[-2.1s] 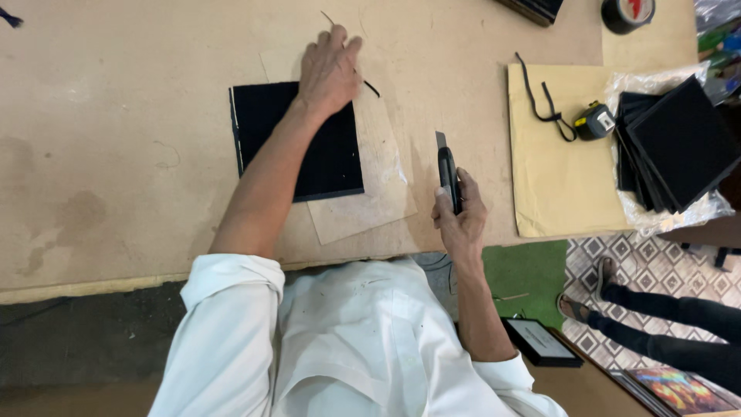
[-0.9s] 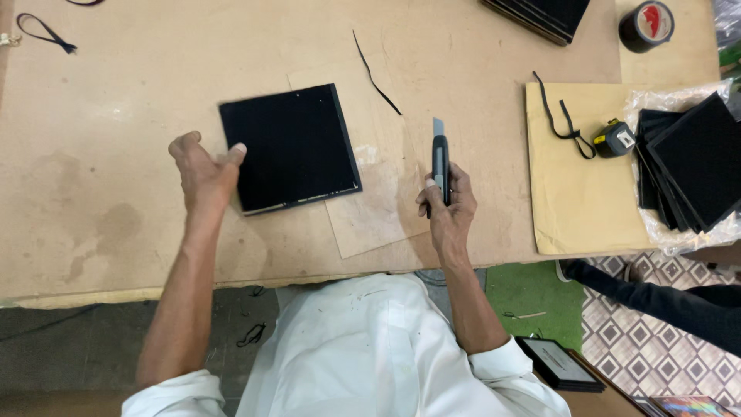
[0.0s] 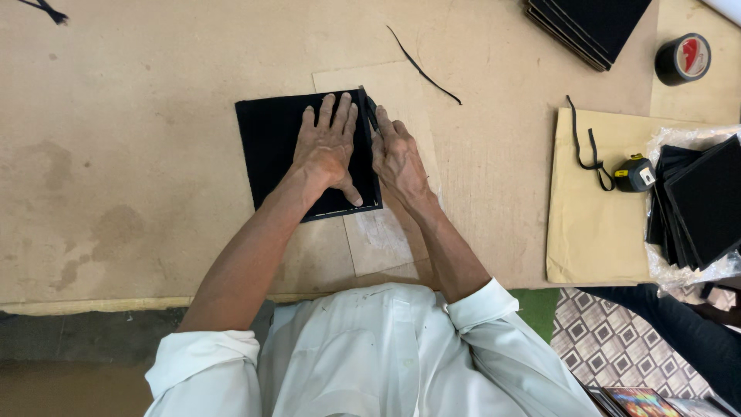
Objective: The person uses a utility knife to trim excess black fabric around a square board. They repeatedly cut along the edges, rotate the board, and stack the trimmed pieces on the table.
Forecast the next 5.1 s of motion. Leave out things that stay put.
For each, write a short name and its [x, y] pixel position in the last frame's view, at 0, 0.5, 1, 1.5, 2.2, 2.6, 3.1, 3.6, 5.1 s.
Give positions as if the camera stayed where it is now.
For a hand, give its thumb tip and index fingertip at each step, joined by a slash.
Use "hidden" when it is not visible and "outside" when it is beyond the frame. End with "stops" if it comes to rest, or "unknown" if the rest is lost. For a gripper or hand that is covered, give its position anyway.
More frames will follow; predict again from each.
black fabric-covered square board: [308, 155] [307, 156] [305, 156] [302, 155] [309, 158] [309, 158] [301, 164] [322, 159] [319, 153]
utility knife: [372, 116] [369, 121] [377, 172] [386, 243] [464, 256] [483, 244] [403, 197] [469, 198] [391, 119]
straight black fabric strip: hidden hidden hidden [375, 151] [383, 160] [286, 164] [189, 104] stops
left hand: [355, 208]/[350, 107] [355, 208]/[350, 108] [353, 208]/[350, 106] [355, 206]/[350, 109] [382, 150]/[380, 155] [293, 126]/[276, 70] [307, 115]/[298, 110] [272, 150]/[245, 138] [363, 207]/[360, 106]
right hand: [381, 139]/[381, 108] [379, 145]/[379, 119] [386, 201]/[385, 170] [393, 272]/[395, 238] [462, 274]/[477, 245] [470, 266]/[485, 238] [403, 218]/[413, 188] [475, 214]/[473, 192] [398, 142]/[405, 112]

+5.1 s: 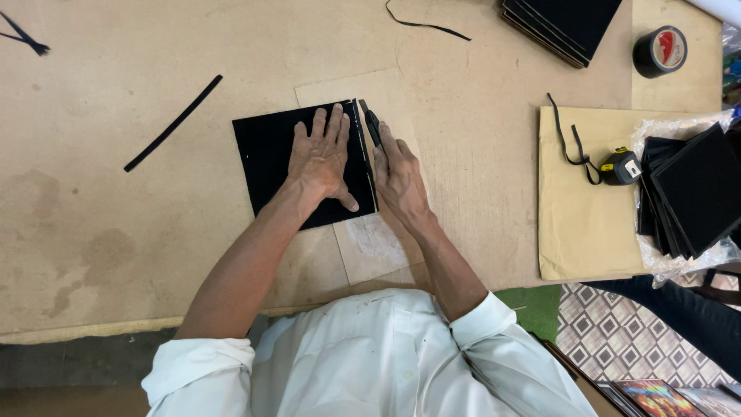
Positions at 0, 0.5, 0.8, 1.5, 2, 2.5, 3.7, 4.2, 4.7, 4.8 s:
black fabric-covered square board: [304, 166] [303, 164] [302, 164] [300, 166] [301, 166] [304, 173] [310, 176] [306, 173] [223, 177] [204, 180]
utility knife: [373, 129] [366, 125] [365, 128] [375, 174] [388, 233] [476, 237] [489, 240] [493, 202] stops
left hand: [352, 216]/[343, 118] [351, 216]/[342, 117] [351, 215]/[342, 118] [351, 214]/[342, 122] [353, 211]/[342, 122] [356, 212]/[352, 126] [33, 191]/outside [292, 232]/[247, 215] [252, 220]/[275, 211] [258, 226]/[295, 213]
right hand: [381, 151]/[386, 121] [375, 147]/[376, 119] [374, 149]/[372, 123] [380, 198]/[381, 171] [391, 264]/[393, 233] [468, 270]/[483, 243] [492, 264]/[507, 242] [367, 222]/[382, 187] [296, 416]/[258, 369] outside/[261, 380]

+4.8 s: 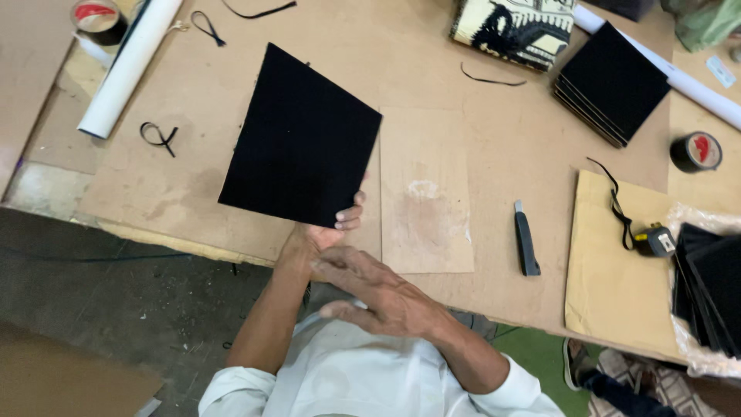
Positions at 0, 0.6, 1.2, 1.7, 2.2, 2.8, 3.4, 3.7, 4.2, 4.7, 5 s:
black fabric-covered square board: [301, 141] [364, 151] [494, 197] [730, 59] [614, 101] stops
black fabric-covered square board: [724, 290] [724, 290] [724, 290] [724, 290] [724, 290] [724, 290] [739, 283] outside [656, 146] [400, 136] [380, 156]
left hand: [333, 179]/[363, 178] [391, 197]/[411, 214] [470, 199]/[454, 176] [466, 215]/[446, 190] [481, 213]/[473, 193] [725, 270]/[723, 249] [739, 257]/[716, 233] outside [631, 147]/[627, 131] [366, 170]/[357, 157] [356, 203]/[311, 176]
right hand: [329, 316]/[313, 268] [423, 247]/[433, 210] [543, 251]/[557, 223] outside [642, 227]/[671, 217] outside outside outside [655, 307]/[684, 309] [524, 236]/[543, 224] [537, 235]/[545, 227]

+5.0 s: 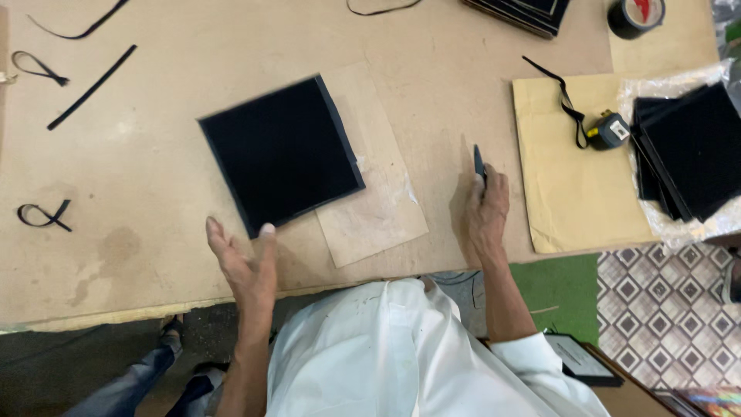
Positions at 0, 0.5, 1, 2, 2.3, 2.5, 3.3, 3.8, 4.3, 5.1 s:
black fabric-covered square board: [281, 154] [285, 158] [282, 157] [280, 159] [282, 159] [281, 160] [287, 162] [265, 157] [283, 142] [287, 165]
utility knife: [479, 169] [348, 121] [333, 108] [338, 128] [350, 159] [362, 189] [375, 185] [390, 165] [426, 167] [336, 118]
left hand: [266, 223]/[206, 211] [333, 191]/[310, 101] [329, 196]/[308, 105] [330, 196]/[309, 105] [333, 196]/[309, 106] [334, 195]/[311, 109] [294, 145]/[257, 94] [248, 121]/[227, 122] [232, 151]/[226, 158] [325, 201]/[313, 112]
right hand: [477, 177]/[484, 164] [354, 140]/[355, 111] [340, 125]/[338, 101] [347, 150]/[341, 125] [358, 182]/[350, 155] [368, 211]/[364, 184] [368, 209]/[380, 181] [382, 186]/[388, 166] [420, 189]/[429, 167] [344, 134]/[341, 109]

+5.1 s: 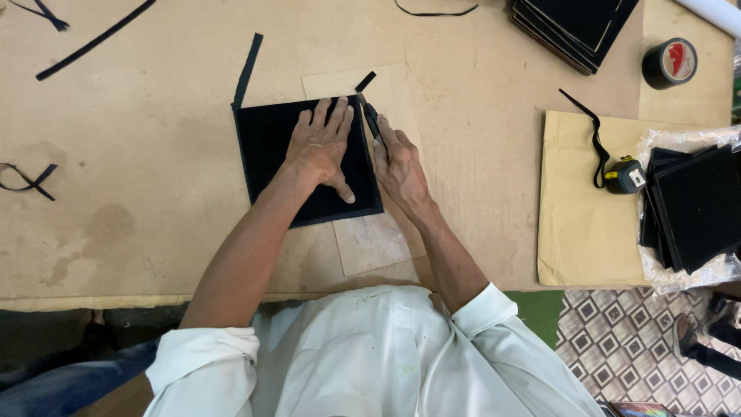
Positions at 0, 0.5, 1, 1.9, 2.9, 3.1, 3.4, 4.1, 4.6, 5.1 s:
black fabric-covered square board: [308, 161] [306, 159] [306, 158] [303, 158] [309, 161] [308, 175] [283, 168] [188, 141] [305, 141] [335, 167]
utility knife: [372, 122] [367, 116] [367, 129] [382, 232] [404, 202] [446, 184] [462, 171] [476, 206] [440, 200] [446, 181]
left hand: [347, 207]/[347, 111] [347, 205]/[346, 108] [346, 204]/[345, 107] [347, 206]/[346, 110] [317, 135]/[305, 93] [317, 139]/[312, 115] [456, 149]/[445, 132] [200, 130]/[176, 134] [239, 139]/[223, 151] [347, 182]/[321, 128]
right hand: [381, 143]/[381, 115] [376, 140]/[375, 116] [377, 155]/[376, 127] [389, 264]/[391, 231] [391, 218]/[412, 196] [421, 198]/[432, 194] [440, 190]/[429, 179] [469, 219]/[473, 203] [441, 214]/[447, 193] [444, 200]/[456, 174]

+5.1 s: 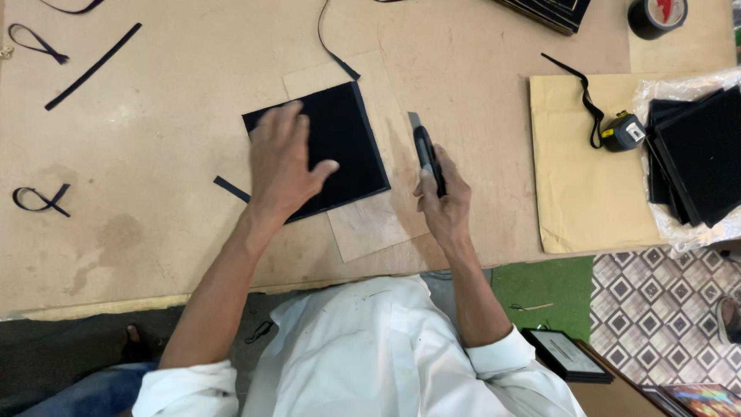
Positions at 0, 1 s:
utility knife: [426, 154] [364, 104]
left hand: [330, 166]/[297, 117] [363, 188]/[346, 98]
right hand: [426, 173]/[436, 147] [376, 128]/[374, 102]

